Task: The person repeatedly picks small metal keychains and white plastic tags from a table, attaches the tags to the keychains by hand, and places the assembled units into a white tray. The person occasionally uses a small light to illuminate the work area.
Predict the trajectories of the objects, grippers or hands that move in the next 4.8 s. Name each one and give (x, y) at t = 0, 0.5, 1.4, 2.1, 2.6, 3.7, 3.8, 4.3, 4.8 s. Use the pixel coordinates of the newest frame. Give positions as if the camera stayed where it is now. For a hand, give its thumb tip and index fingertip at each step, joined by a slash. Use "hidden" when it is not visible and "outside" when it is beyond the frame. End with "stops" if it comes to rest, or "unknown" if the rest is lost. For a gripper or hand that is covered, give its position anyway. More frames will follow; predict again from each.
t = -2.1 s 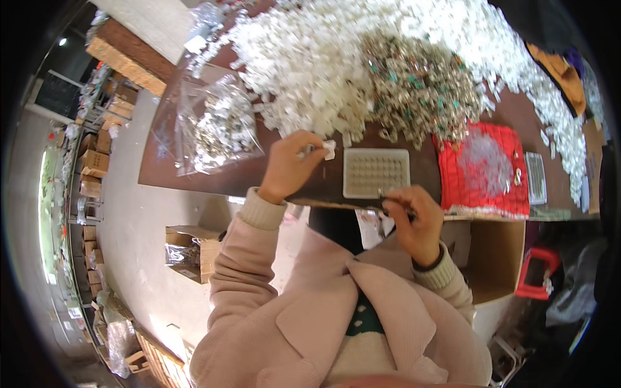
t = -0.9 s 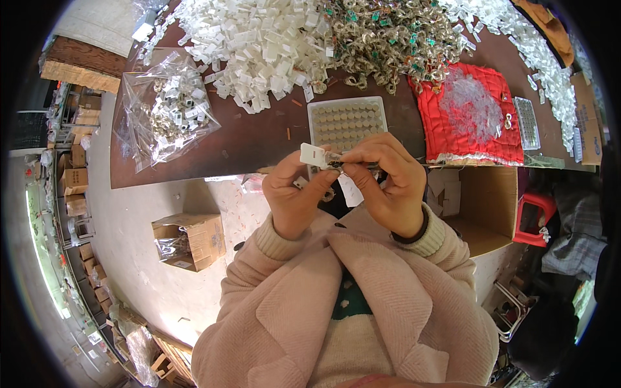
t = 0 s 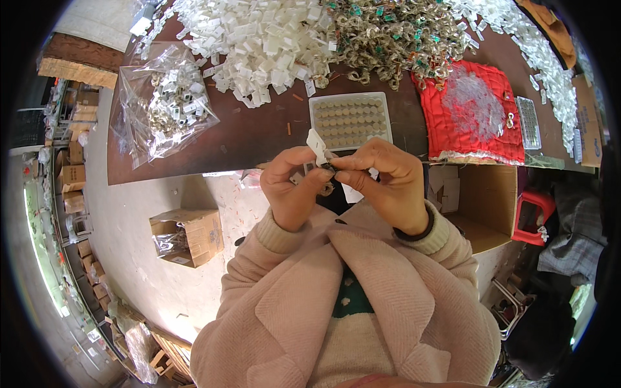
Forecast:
white plastic tag casing: (317, 146) (309, 147) (309, 139) (322, 149) (335, 143) (341, 148) (340, 148) (329, 145) (333, 146)
metal keychain clasp with LED board: (332, 169) (338, 167) (330, 169) (329, 188) (336, 185) (344, 190) (344, 190) (338, 188) (339, 190)
left hand: (323, 173)/(312, 156) (324, 171)/(304, 161) (313, 165)/(306, 154) (318, 170)/(316, 159) (331, 167)/(328, 153) (331, 169)/(334, 158) (331, 169)/(334, 159) (325, 163)/(327, 154) (326, 165)/(327, 156)
right hand: (341, 176)/(336, 159) (337, 172)/(341, 152) (334, 171)/(332, 152) (372, 143)/(366, 133) (355, 168)/(345, 152) (356, 169)/(345, 153) (356, 170)/(346, 153) (367, 145)/(357, 132) (347, 159)/(345, 151)

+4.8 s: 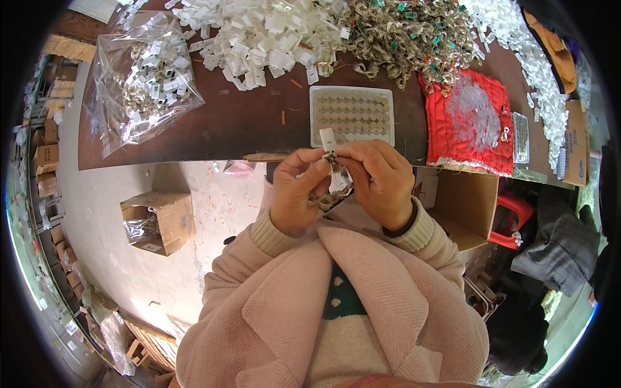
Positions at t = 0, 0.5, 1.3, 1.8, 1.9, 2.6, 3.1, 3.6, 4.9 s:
white plastic tag casing: (328, 141) (327, 143) (327, 164) (328, 163) (327, 164) (345, 168) (359, 173) stops
metal keychain clasp with LED board: (331, 191) (326, 196) (331, 201) (332, 201) (332, 201) (342, 203) (349, 207) stops
left hand: (318, 162)/(319, 152) (315, 163)/(319, 153) (313, 160)/(326, 147) (311, 155)/(324, 154) (309, 158)/(320, 157) (336, 161)/(344, 159) (344, 171)/(349, 163) stops
right hand: (344, 158)/(344, 150) (340, 179)/(335, 158) (339, 178)/(336, 170) (342, 176)/(340, 167) (342, 175)/(339, 166) (355, 186)/(358, 173) (367, 189)/(375, 170) (455, 139)/(456, 136) (464, 136)/(465, 127)

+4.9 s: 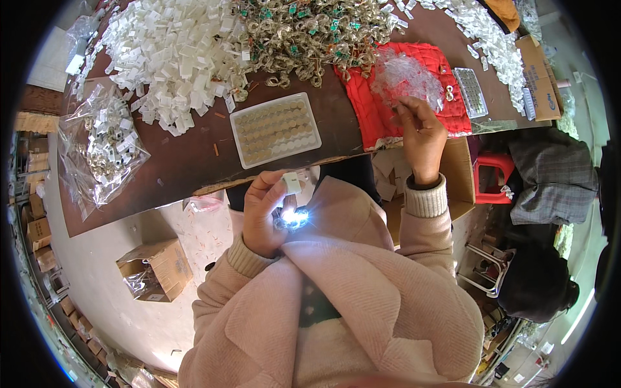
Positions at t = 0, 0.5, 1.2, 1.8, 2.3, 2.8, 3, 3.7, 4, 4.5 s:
white plastic tag casing: (291, 183) (294, 184) (294, 181) (280, 185) (243, 177) hidden hidden hidden hidden hidden
metal keychain clasp with LED board: (293, 216) (293, 220) (293, 216) (282, 215) (244, 210) hidden hidden hidden hidden hidden
pile of clear plastic tabs: (408, 82) (408, 82) (408, 82) (408, 82) (408, 82) (408, 82) (400, 78) (401, 84) (393, 91) (393, 91)
left hand: (277, 182)/(282, 175) (279, 184)/(284, 178) (280, 180)/(284, 171) (267, 187)/(267, 176) (235, 178)/(228, 171) (94, 143)/(85, 137) (164, 168)/(156, 153) (230, 185)/(227, 174) stops
right hand: (399, 110)/(398, 101) (393, 111)/(393, 97) (355, 141)/(352, 130) (290, 177)/(287, 169) (299, 176)/(287, 167) (356, 137)/(355, 123) (412, 79)/(410, 66) (397, 88)/(391, 74) (385, 59)/(376, 47) (408, 63)/(400, 52)

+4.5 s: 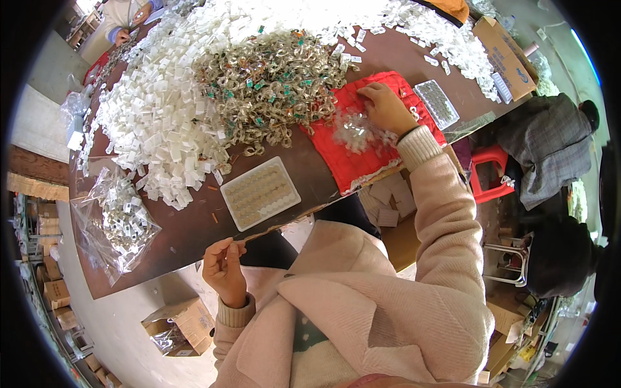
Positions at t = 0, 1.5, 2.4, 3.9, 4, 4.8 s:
metal keychain clasp with LED board: hidden hidden hidden hidden (322, 125) (272, 220)
left hand: (231, 246)/(228, 240) (234, 249)/(231, 243) (237, 248)/(234, 241) (246, 251)/(243, 244) (249, 251)/(245, 243) (265, 233)/(265, 218)
right hand: (369, 98)/(359, 89) (358, 160)/(357, 129) (368, 156)/(361, 134) (326, 124)/(327, 120) (329, 126)/(326, 122) (284, 225)/(273, 195)

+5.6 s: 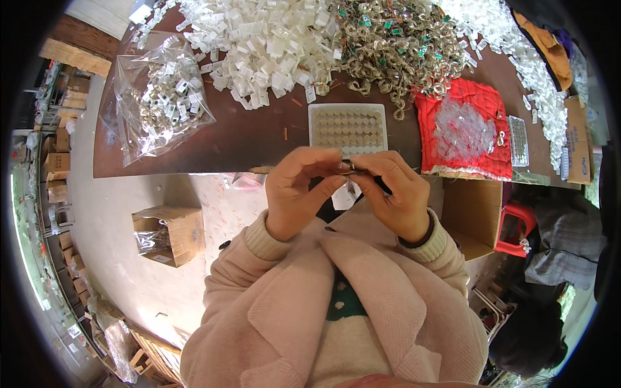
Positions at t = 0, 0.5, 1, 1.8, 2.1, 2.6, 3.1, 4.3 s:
metal keychain clasp with LED board: (346, 167) (373, 164) (356, 166) (336, 160) (331, 170) (335, 169) (340, 165) (322, 193)
left hand: (336, 174)/(332, 148) (289, 87)/(277, 74) (281, 89)/(271, 79) (320, 168)/(311, 153) (320, 178)/(306, 164) (318, 173)/(296, 163) (313, 174)/(295, 161) (296, 175)/(294, 165)
right hand: (357, 177)/(358, 160) (378, 169)/(379, 156) (366, 171)/(366, 160) (344, 161)/(344, 152) (340, 178)/(336, 162) (336, 174)/(336, 155) (335, 173)/(340, 153) (342, 154)/(334, 143)

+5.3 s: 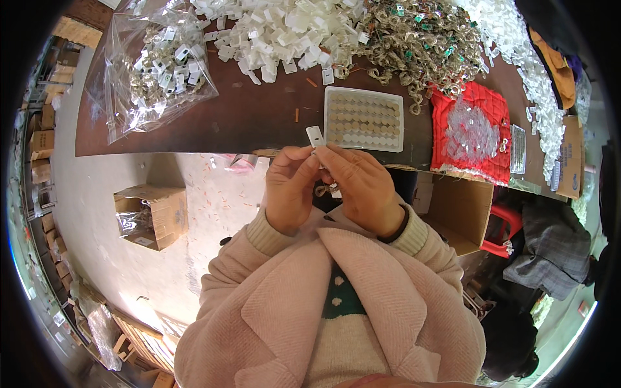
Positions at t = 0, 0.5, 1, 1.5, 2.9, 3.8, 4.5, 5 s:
metal keychain clasp with LED board: (326, 188) (331, 185) (330, 189) (337, 201) (369, 203) (379, 207) stops
white plastic tag casing: (315, 138) (320, 137) (324, 136) (345, 152) (377, 174) (385, 182) stops
left hand: (310, 160)/(309, 151) (311, 159)/(310, 148) (313, 160)/(315, 150) (324, 168)/(329, 159) (361, 168)/(373, 167) (377, 178)/(380, 172) (372, 176)/(376, 171) (372, 177)/(376, 166)
right hand: (337, 172)/(328, 153) (345, 147)/(344, 138) (339, 171)/(335, 155) (351, 151)/(346, 142) (383, 190)/(394, 178) (444, 156)/(450, 146) (454, 152)/(454, 146) (436, 160)/(435, 150)

